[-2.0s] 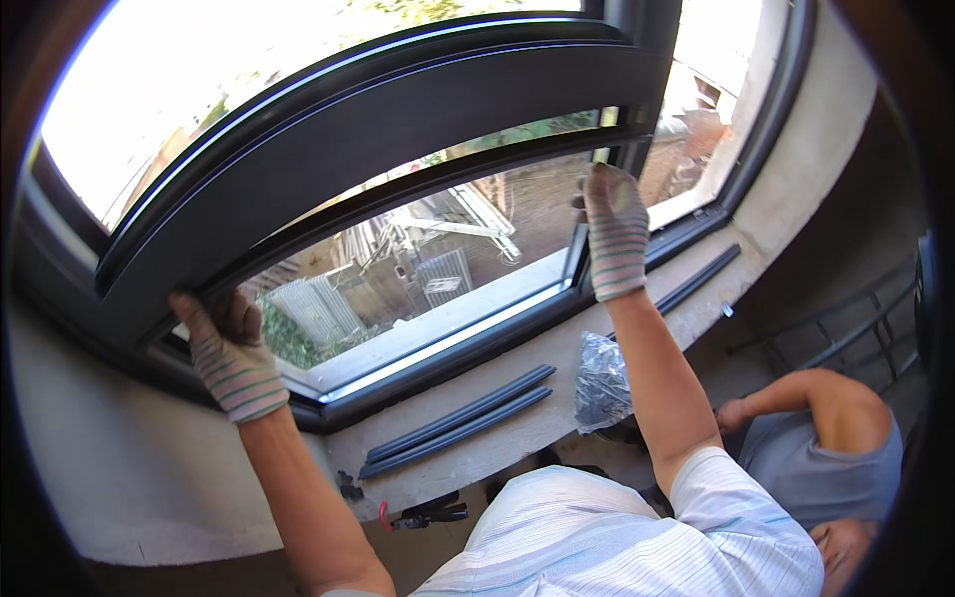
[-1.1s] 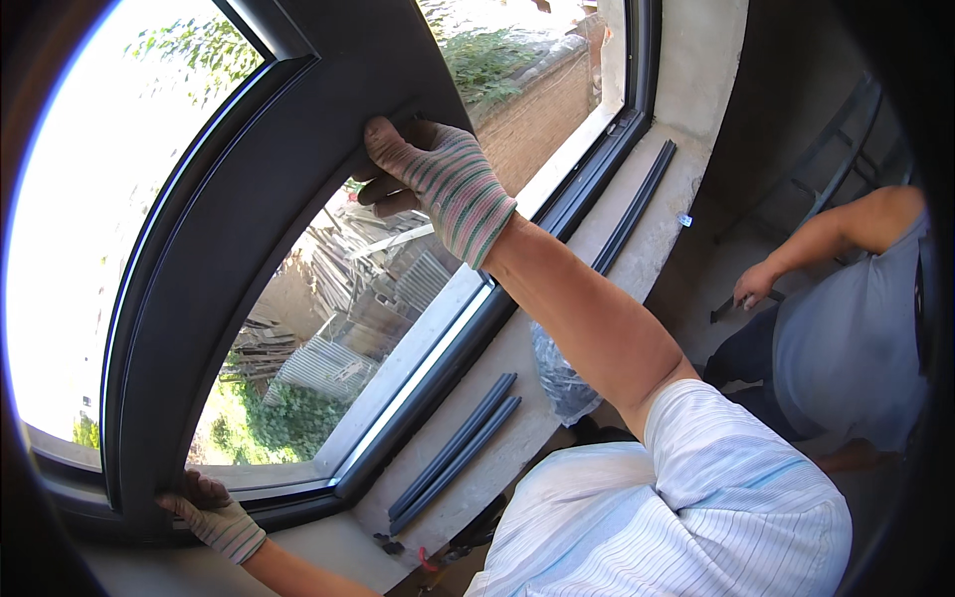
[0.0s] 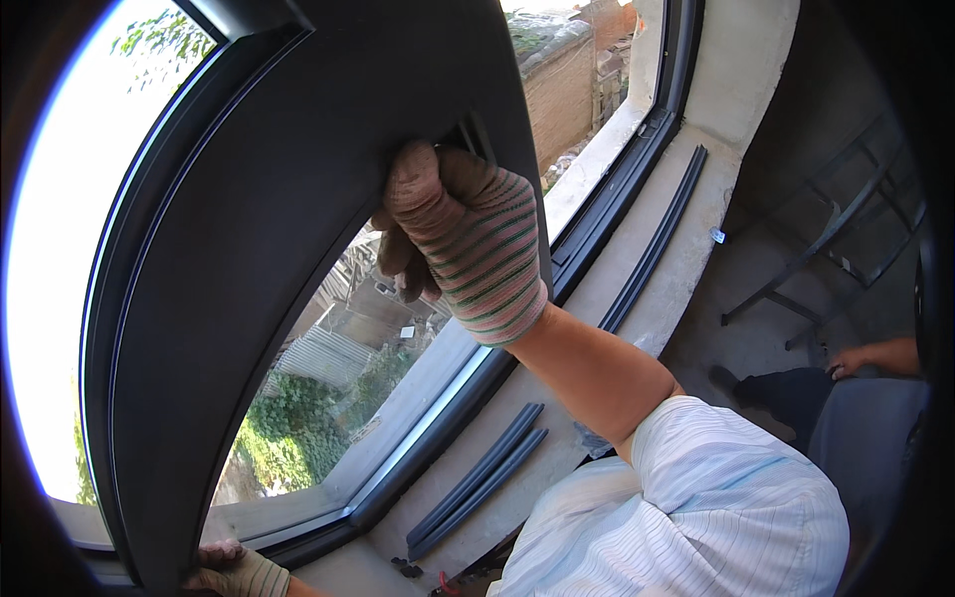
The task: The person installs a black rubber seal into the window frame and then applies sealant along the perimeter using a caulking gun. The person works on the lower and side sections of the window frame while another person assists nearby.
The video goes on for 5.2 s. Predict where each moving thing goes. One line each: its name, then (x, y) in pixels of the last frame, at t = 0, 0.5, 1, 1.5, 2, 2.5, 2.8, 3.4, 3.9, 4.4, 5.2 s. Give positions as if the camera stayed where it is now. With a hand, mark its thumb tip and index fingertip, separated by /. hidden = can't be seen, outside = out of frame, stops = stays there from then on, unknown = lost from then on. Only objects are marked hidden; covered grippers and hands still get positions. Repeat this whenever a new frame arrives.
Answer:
long black seal strip: (266, 331) (229, 436) (204, 507) (196, 531) (193, 533) (202, 505) (202, 487) hidden hidden hidden hidden
short black seal strip: (476, 475) (476, 475) (476, 475) (476, 475) (476, 475) (476, 475) (476, 475) (476, 475) (476, 475) (456, 490) (456, 480)
left hand: (181, 573)/(195, 556) (198, 573)/(203, 538) (197, 549)/(208, 531) (194, 545)/(210, 529) (189, 547)/(208, 532) (193, 558)/(204, 531) (191, 563)/(195, 522) (397, 529)/(410, 525) (462, 532)/(474, 530) (440, 517)/(456, 517) (449, 524)/(463, 524)
right hand: (390, 154)/(376, 213) (446, 135)/(419, 169) (282, 422)/(244, 353) (212, 513)/(119, 496) (208, 511)/(120, 508) (241, 426)/(107, 412) (259, 371)/(95, 373) (414, 434)/(377, 433) (491, 462)/(489, 444) (491, 459)/(486, 449) (487, 448)/(479, 444)

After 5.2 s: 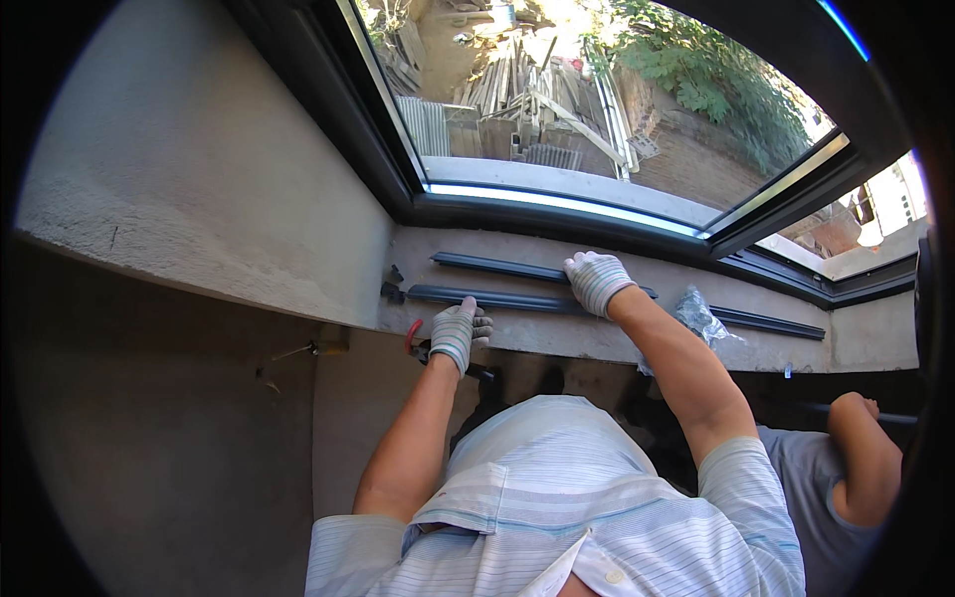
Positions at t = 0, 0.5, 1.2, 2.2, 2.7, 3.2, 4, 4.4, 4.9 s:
short black seal strip: (530, 272) (482, 242) (434, 88) (364, 91) (353, 76) (336, 72) (322, 45) (317, 42) (316, 51)
left hand: (471, 297)/(478, 310) (499, 240)/(494, 246) (393, 189)/(393, 182) (375, 112)/(360, 120) (364, 94)/(351, 106) (371, 118)/(361, 132) (362, 122)/(354, 127) (368, 121)/(354, 134) (359, 125)/(354, 140)
right hand: (581, 280)/(575, 272) (556, 269)/(544, 251) (427, 159)/(441, 135) (401, 162)/(415, 132) (403, 144)/(418, 136) (345, 80)/(383, 67) (354, 88)/(347, 68) (322, 81)/(352, 74) (326, 88)/(349, 85)

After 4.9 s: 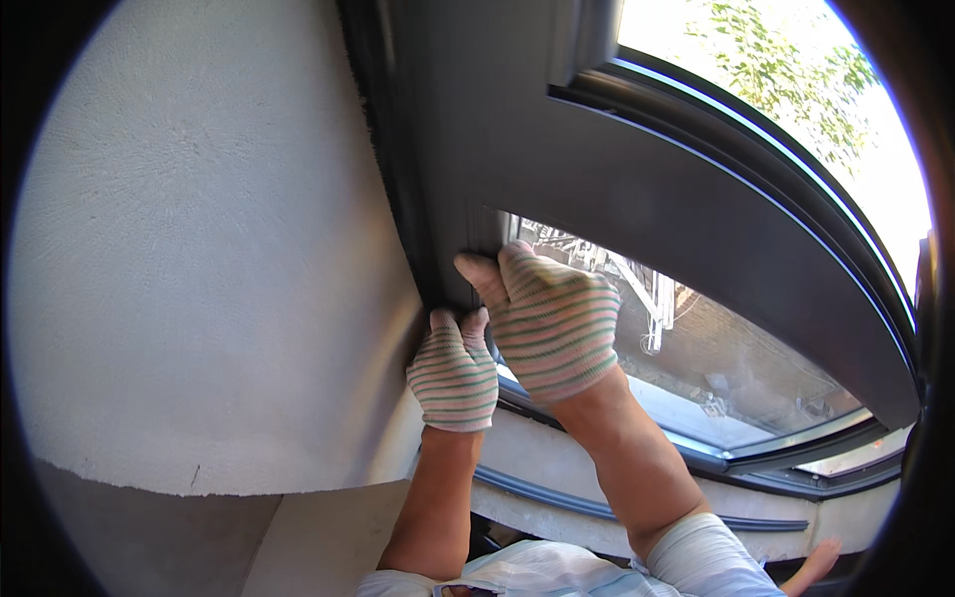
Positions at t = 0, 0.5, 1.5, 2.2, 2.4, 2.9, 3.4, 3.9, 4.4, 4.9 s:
short black seal strip: (483, 254) (493, 280) (495, 315) stops
short black seal strip: (555, 498) (555, 498) (555, 496) (669, 482) (673, 480) (780, 479) (821, 428) (813, 422) (818, 416) (825, 417)
left hand: (473, 309)/(461, 318) (481, 298)/(456, 310) (487, 303)/(466, 322) (564, 485)/(560, 468) (587, 497)/(584, 483) (715, 489)/(737, 470) (789, 458)/(785, 440) (790, 460)/(781, 443) (794, 451)/(773, 434) (816, 446)/(801, 428)
right hand: (471, 289)/(492, 287) (504, 372)/(525, 369) (546, 497)/(548, 487) (613, 499)/(619, 492) (659, 512)/(684, 506) (737, 490)/(747, 471) (781, 485)/(791, 478) (752, 466)/(778, 456) (759, 456)/(778, 451) (762, 456)/(777, 454)

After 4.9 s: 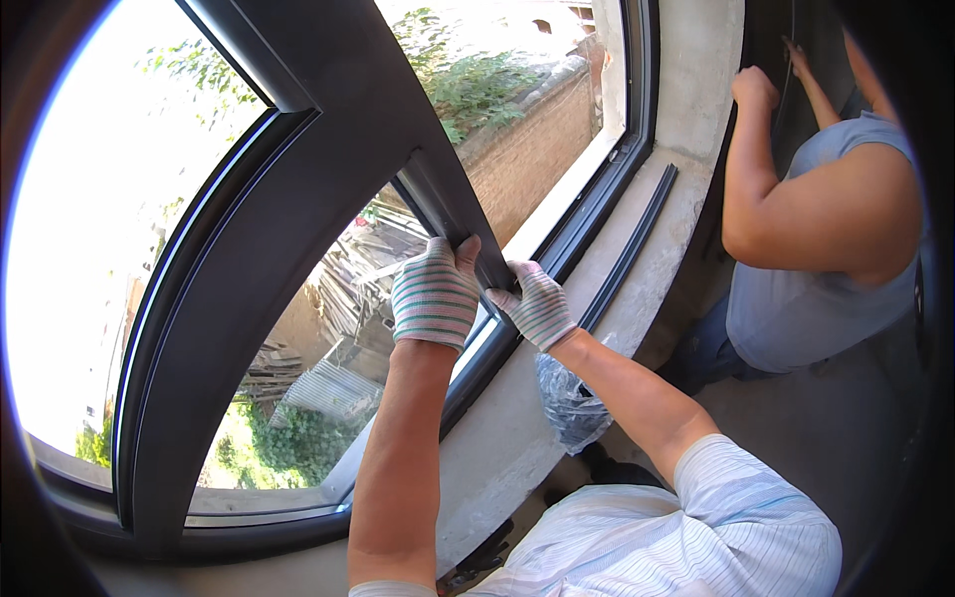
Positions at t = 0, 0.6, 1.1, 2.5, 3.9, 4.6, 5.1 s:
short black seal strip: (443, 221) (433, 217) (432, 212) (447, 231) (464, 278) stops
left hand: (473, 241)/(450, 256) (462, 246)/(446, 259) (462, 265)/(454, 260) (475, 238)/(448, 256) (445, 593)/(448, 590) (448, 570)/(443, 570) (454, 577)/(445, 573)
right hand: (492, 292)/(505, 263) (448, 216)/(471, 190) (423, 196)/(462, 170) (508, 315)/(521, 289) (531, 544)/(533, 536) (638, 538)/(643, 531) (658, 546)/(658, 549)

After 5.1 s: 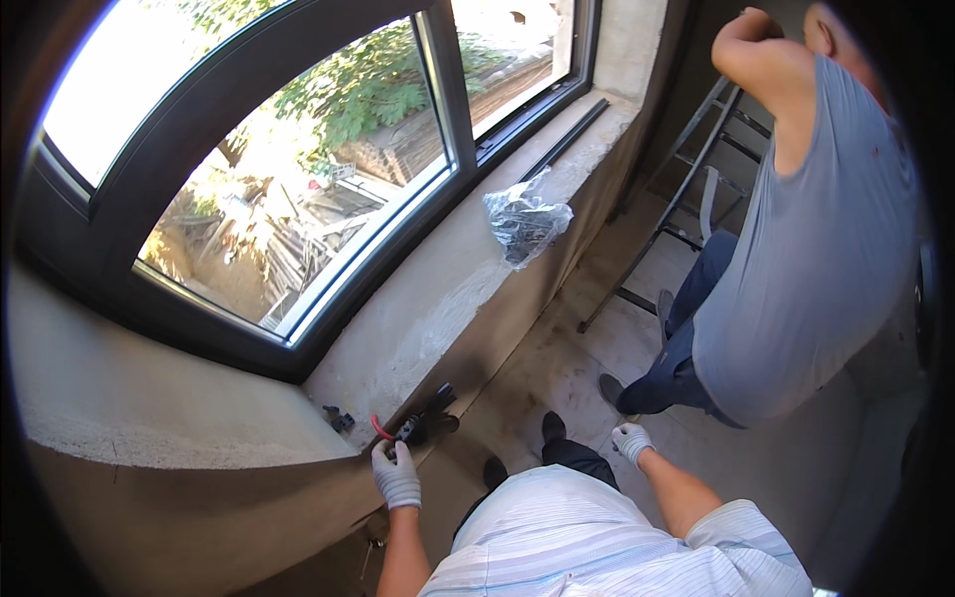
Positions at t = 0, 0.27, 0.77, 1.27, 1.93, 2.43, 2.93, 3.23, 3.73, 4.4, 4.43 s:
right hand: (612, 432)/(612, 439) (587, 452)/(588, 459) (591, 448)/(591, 450) (629, 459)/(626, 466) (621, 455)/(621, 461) (612, 447)/(611, 456) (598, 439)/(600, 441) (563, 431)/(565, 429) (509, 446)/(512, 436) (445, 422)/(437, 410) (446, 421)/(440, 410)

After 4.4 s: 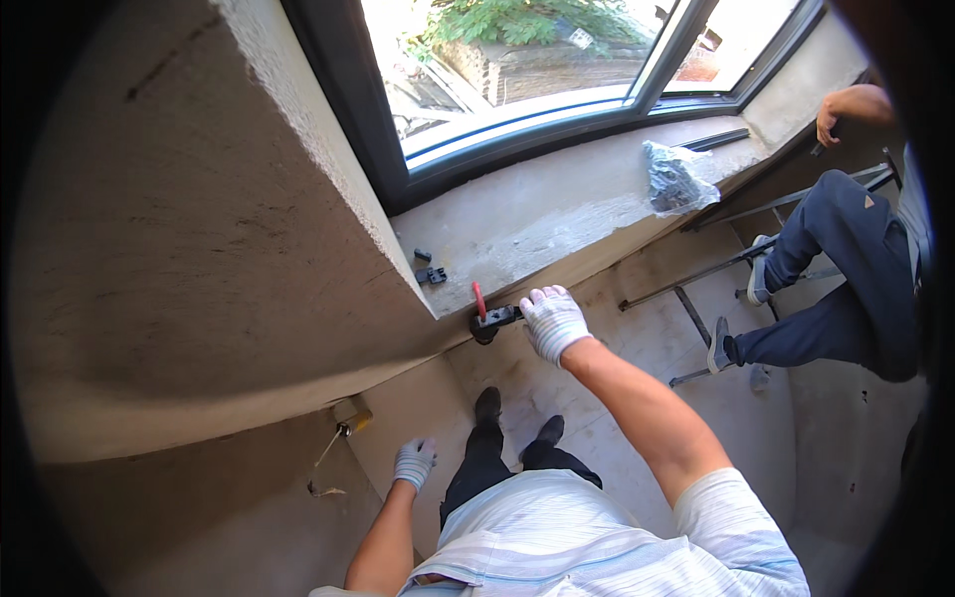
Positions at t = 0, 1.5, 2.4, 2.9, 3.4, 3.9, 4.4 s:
black caulking gun with red hook: (494, 319) (562, 402) (580, 381) (592, 369) (601, 375) (618, 375) (616, 382)
left hand: (431, 438)/(432, 446) (568, 422)/(567, 388) (615, 409)/(608, 359) (594, 359)/(595, 330) (580, 350)/(589, 330) (582, 350)/(593, 336) (601, 365)/(609, 351)
right hand: (530, 322)/(529, 308) (657, 449)/(658, 450) (642, 440)/(637, 436) (649, 442)/(653, 441) (662, 448)/(667, 446) (677, 444)/(688, 433) (679, 438)/(685, 428)

